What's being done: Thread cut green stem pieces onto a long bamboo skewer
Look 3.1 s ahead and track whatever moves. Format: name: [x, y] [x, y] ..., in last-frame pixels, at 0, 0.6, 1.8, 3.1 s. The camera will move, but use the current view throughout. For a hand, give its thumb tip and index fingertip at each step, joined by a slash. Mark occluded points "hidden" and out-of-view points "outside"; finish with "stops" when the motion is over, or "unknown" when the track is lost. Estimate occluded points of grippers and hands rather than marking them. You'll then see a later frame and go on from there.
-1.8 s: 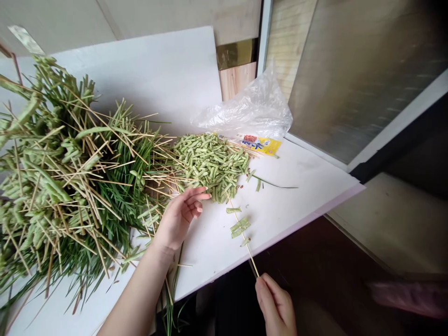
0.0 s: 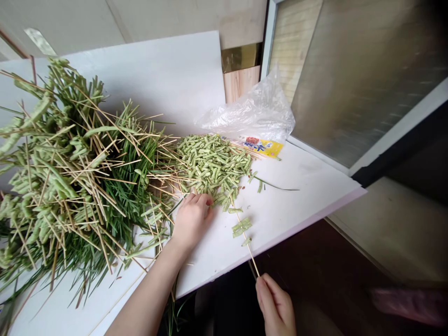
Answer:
short green stem piece: [235, 210] [234, 211] [227, 214] [227, 217]
left hand: [210, 208]/[211, 206] [211, 208]/[211, 207] [211, 205]/[212, 197] [213, 214]/[214, 211]

